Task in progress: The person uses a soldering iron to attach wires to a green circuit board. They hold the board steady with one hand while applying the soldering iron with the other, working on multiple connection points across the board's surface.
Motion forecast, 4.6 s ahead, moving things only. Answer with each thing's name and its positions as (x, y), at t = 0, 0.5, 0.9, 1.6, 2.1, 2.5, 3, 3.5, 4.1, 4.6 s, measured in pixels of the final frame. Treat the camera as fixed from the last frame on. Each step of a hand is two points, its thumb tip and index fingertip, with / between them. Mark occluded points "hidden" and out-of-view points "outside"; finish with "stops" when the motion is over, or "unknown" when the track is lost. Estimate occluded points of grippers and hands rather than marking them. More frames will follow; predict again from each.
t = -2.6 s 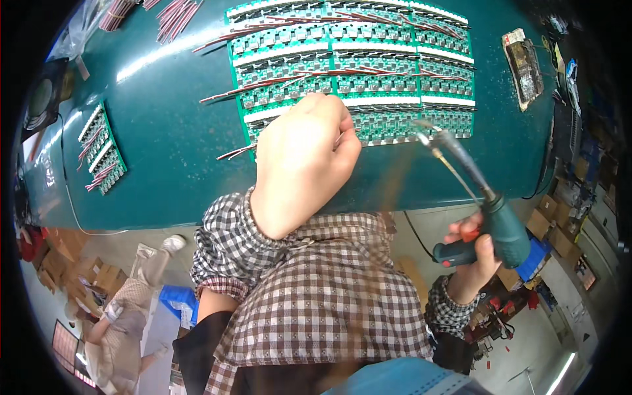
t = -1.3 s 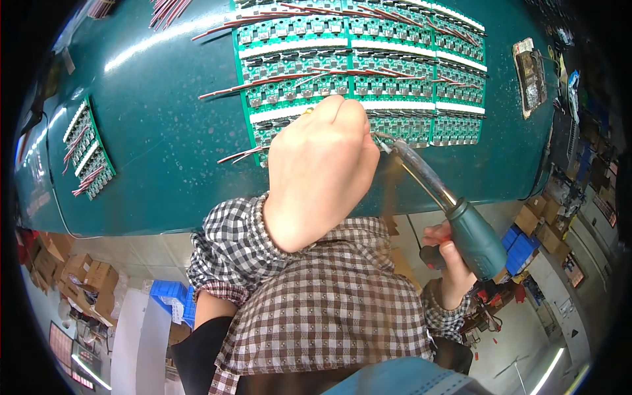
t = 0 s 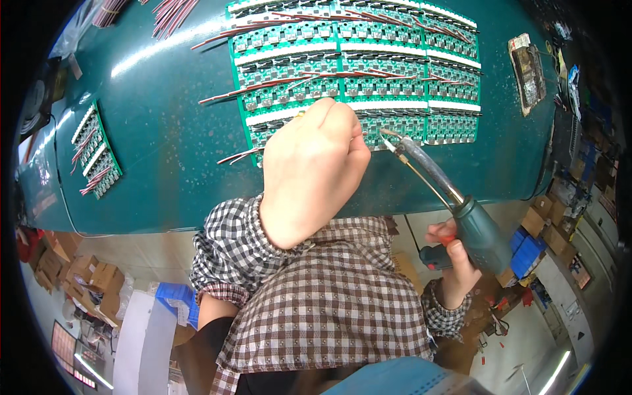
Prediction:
green soldering gun: (469, 214) (461, 215) stops
right hand: (449, 244)/(447, 222) (444, 244)/(442, 223) (439, 244)/(442, 216) stops

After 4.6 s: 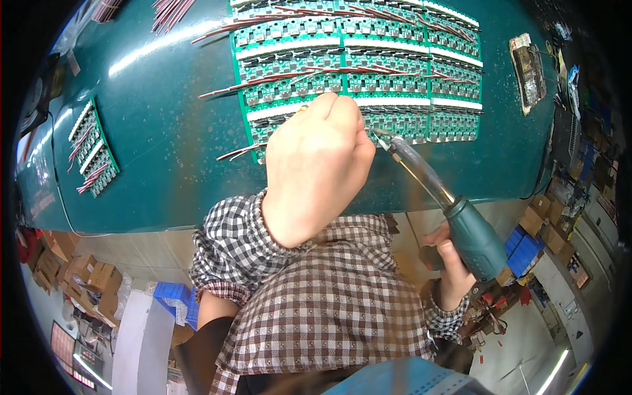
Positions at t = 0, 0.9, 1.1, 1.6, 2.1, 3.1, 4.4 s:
green soldering gun: (462, 215) (467, 218) (463, 217) (458, 216) (457, 216) (461, 219) (516, 120)
right hand: (441, 243)/(442, 223) (443, 244)/(448, 217) (438, 243)/(447, 216) (433, 244)/(441, 216) (435, 242)/(441, 214) (439, 244)/(441, 221) (518, 140)/(500, 107)

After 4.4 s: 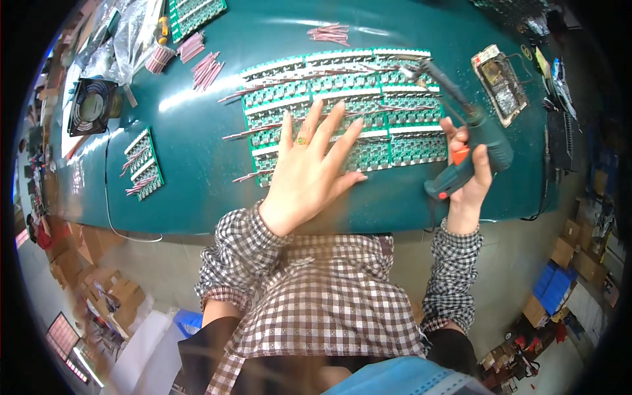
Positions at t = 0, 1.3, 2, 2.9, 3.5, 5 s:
green soldering gun: (481, 128) (444, 206) (464, 194) (462, 186) (476, 200) (476, 221)
short red and white wire: hidden hidden hidden hidden (289, 118) (323, 170)
left hand: (356, 174)/(361, 124) (308, 135)/(323, 132) (227, 71)/(220, 71) (231, 68)/(222, 66) (280, 119)/(287, 118) (326, 167)/(323, 164)
right hand: (485, 147)/(465, 122) (431, 241)/(418, 207) (461, 218)/(442, 200) (459, 207)/(443, 193) (470, 217)/(453, 201) (469, 246)/(453, 222)

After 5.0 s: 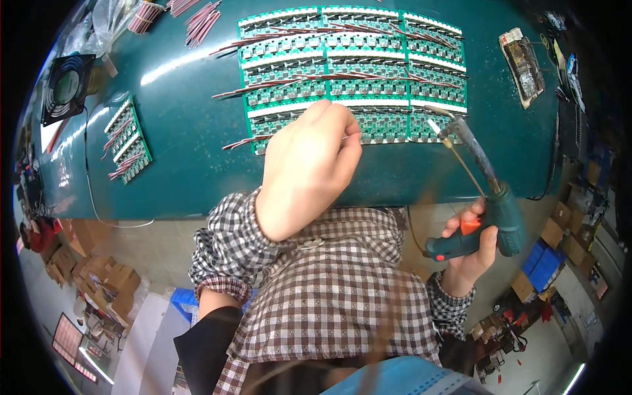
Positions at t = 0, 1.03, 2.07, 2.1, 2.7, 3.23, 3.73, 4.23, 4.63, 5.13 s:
green soldering gun: (501, 202) (477, 205) (466, 198) (466, 197) (465, 198) (463, 198) (461, 197) (466, 196) (462, 196) (460, 197)
right hand: (495, 228)/(476, 201) (463, 230)/(457, 209) (453, 223)/(449, 206) (453, 223)/(449, 205) (451, 222)/(449, 205) (446, 223)/(448, 203) stops

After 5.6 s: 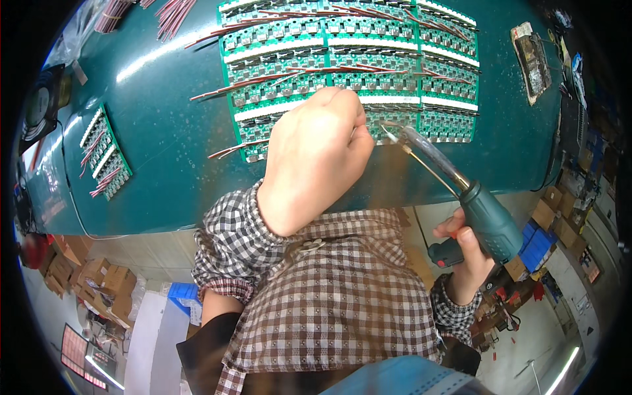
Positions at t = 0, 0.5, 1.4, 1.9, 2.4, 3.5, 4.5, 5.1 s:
right hand: (460, 231)/(460, 207) (458, 233)/(458, 207) (460, 230)/(455, 206) (457, 233)/(457, 207) (447, 234)/(453, 208) (446, 233)/(453, 208) (446, 232)/(453, 209) (452, 232)/(450, 213)

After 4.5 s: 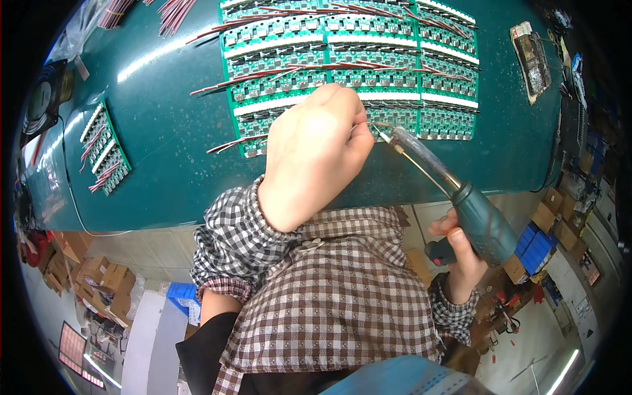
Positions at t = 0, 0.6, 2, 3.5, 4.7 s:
green soldering gun: (469, 202) (469, 203) (468, 202) (522, 206) (465, 211)
right hand: (446, 231)/(454, 208) (452, 231)/(450, 212) (448, 230)/(455, 204) (521, 223)/(502, 202) (445, 234)/(443, 223)

